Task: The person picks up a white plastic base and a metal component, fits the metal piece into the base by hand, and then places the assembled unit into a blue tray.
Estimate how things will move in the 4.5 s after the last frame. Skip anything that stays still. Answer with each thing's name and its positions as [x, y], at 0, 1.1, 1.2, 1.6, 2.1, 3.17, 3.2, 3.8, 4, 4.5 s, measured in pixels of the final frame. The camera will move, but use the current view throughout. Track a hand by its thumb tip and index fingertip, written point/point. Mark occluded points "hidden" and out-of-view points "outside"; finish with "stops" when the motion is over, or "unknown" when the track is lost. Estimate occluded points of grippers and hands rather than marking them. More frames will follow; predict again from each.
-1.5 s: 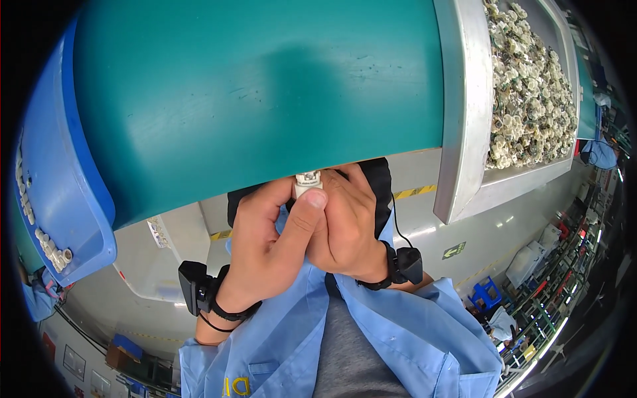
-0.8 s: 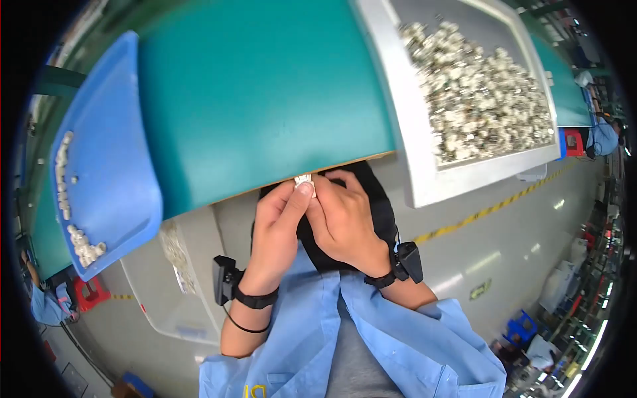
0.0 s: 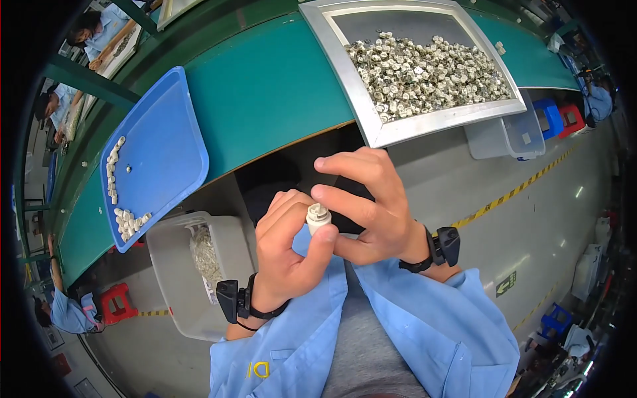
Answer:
white plastic socket with metal insert: [318, 218] [307, 74] [292, 63] [232, 23] [246, 20] outside stops
metal component with round circuit board: hidden hidden hidden hidden [403, 65] [326, 106] stops
left hand: [332, 226]/[324, 220] [304, 116]/[299, 110] [278, 97]/[276, 88] [234, 28]/[230, 28] [247, 25]/[242, 26] [321, 118]/[318, 96] [322, 118]/[318, 96] [318, 116]/[313, 101] [314, 109]/[308, 98] [313, 110]/[305, 105]
right hand: [319, 224]/[318, 189] [310, 127]/[302, 97] [326, 115]/[319, 83] [398, 81]/[399, 69] [405, 72]/[404, 60] [340, 109]/[336, 89] [339, 109]/[335, 90] [336, 115]/[328, 101] stops

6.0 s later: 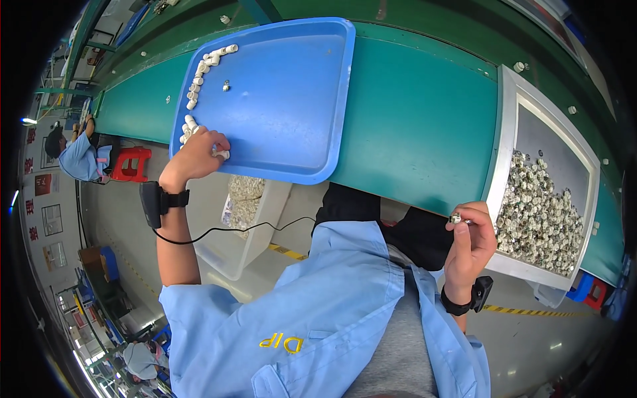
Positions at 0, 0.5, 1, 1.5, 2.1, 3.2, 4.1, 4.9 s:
metal component with round circuit board: [457, 219] [460, 216] [471, 222] [471, 233] [471, 246] [402, 214] [404, 215] [406, 210]
white cylindrical plastic base: [222, 153] [291, 128] [453, 208] [455, 225] [462, 239] [397, 221] [402, 221] [403, 214]
left hand: [220, 158]/[226, 149] [283, 136]/[293, 118] [446, 215]/[463, 197] [451, 235]/[470, 211] [457, 247]/[472, 229] [394, 220]/[396, 221] [401, 217]/[405, 225] [404, 214]/[405, 218]
right hand: [459, 224]/[458, 212] [459, 222]/[461, 211] [470, 225]/[480, 214] [470, 236]/[477, 226] [472, 247]/[479, 236] [390, 234]/[403, 213] [394, 226]/[408, 221] [395, 222]/[405, 214]

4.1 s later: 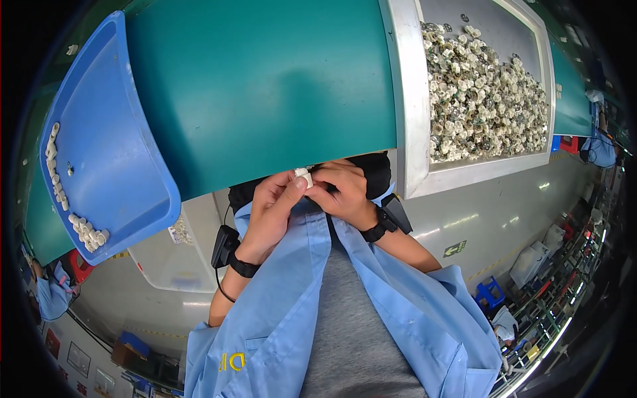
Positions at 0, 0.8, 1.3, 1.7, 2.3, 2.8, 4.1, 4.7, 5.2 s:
metal component with round circuit board: [304, 171] [303, 163] [297, 165] [299, 167] [299, 169] [301, 173] [291, 170] [293, 174] [285, 174]
white cylindrical plastic base: [305, 179] [302, 170] [299, 173] [301, 173] [301, 174] [301, 179] [293, 178] [295, 181] [287, 181]
left hand: [300, 178]/[312, 182] [302, 172]/[306, 174] [311, 174]/[294, 185] [309, 178]/[296, 189] [307, 180]/[299, 181] [304, 181]/[304, 175] [304, 178]/[294, 177] [305, 182]/[297, 168] [295, 178]/[292, 187]
right hand: [299, 188]/[312, 175] [299, 182]/[306, 167] [303, 179]/[307, 174] [305, 182]/[310, 180] [306, 180]/[309, 183] [298, 186]/[304, 187] [296, 188]/[294, 182] [296, 188]/[295, 186] [289, 198]/[282, 175]

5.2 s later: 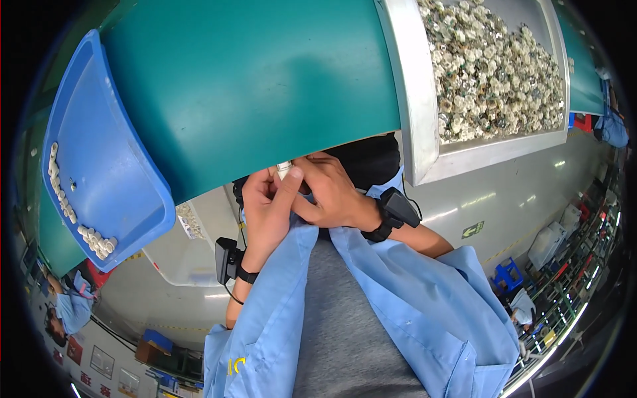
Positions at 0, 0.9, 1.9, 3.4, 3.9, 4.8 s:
metal component with round circuit board: [284, 165] [281, 166] [286, 166] [292, 175] [315, 232] hidden
white cylindrical plastic base: [286, 172] [300, 170] [297, 165] [310, 195] [356, 317] hidden
left hand: [294, 168]/[292, 178] [281, 177]/[280, 158] [279, 174]/[288, 157] [284, 186]/[301, 162] [307, 251]/[310, 223] unknown
right hand: [289, 190]/[280, 166] [289, 185]/[287, 156] [293, 170]/[277, 186] [298, 190]/[298, 198] [307, 270]/[334, 244] [489, 96]/[497, 84]

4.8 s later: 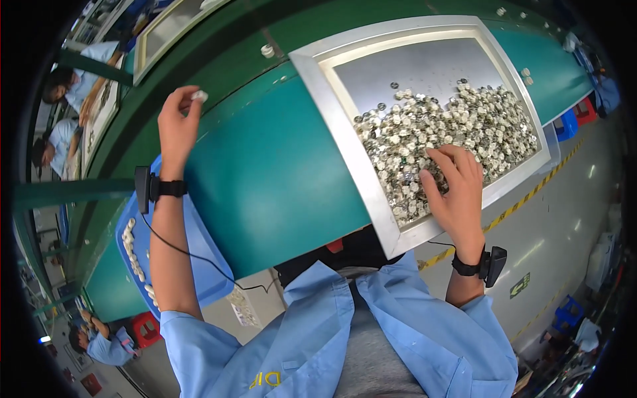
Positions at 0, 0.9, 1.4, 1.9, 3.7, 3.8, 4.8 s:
white cylindrical plastic base: [198, 97] [225, 137] [225, 137] [225, 137] [225, 137] [225, 137] hidden
metal component with round circuit board: hidden [401, 220] [317, 277] [317, 280] [300, 288] [300, 289] [326, 290]
white cylindrical plastic base: hidden hidden hidden hidden [176, 298] [177, 297] [317, 291]
left hand: [199, 98]/[197, 91] [308, 250]/[313, 234] [314, 279]/[303, 268] [312, 283]/[309, 271] [178, 297]/[173, 305] [178, 297]/[172, 304] [317, 299]/[315, 278]
right hand: [433, 171]/[435, 159] [400, 223]/[405, 206] [321, 277]/[314, 266] [323, 278]/[319, 275] [307, 291]/[299, 287] [307, 291]/[299, 287] [332, 292]/[323, 285]

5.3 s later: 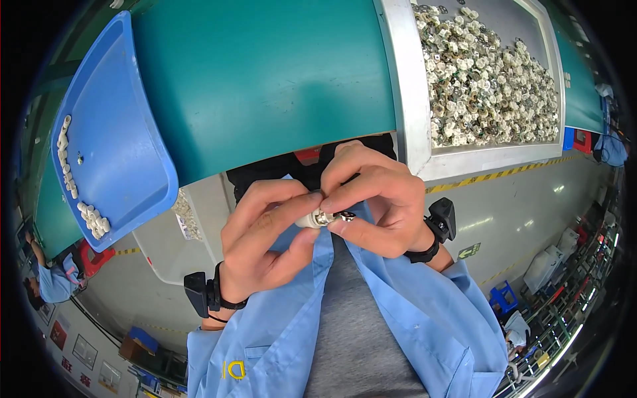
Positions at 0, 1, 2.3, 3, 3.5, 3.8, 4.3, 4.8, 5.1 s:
metal component with round circuit board: [330, 217] [331, 204] [303, 158] [304, 158] [301, 155] [296, 156] [294, 160] [297, 160] [300, 154]
white cylindrical plastic base: [311, 219] [319, 207] [302, 168] [303, 166] [300, 163] [296, 163] [294, 165] [296, 171] [299, 163]
left hand: [312, 228]/[313, 193] [322, 217]/[323, 184] [298, 169]/[313, 169] [302, 163]/[315, 164] [300, 167]/[311, 166] [297, 163]/[306, 158] [297, 163]/[304, 155] [289, 170]/[309, 170] [287, 161]/[309, 161]
right hand: [335, 220]/[326, 208] [320, 211]/[334, 203] [306, 174]/[305, 147] [306, 176]/[309, 167] [305, 176]/[301, 164] [300, 173]/[295, 160] [301, 171]/[296, 156] [297, 180]/[297, 160] [300, 171]/[302, 152]

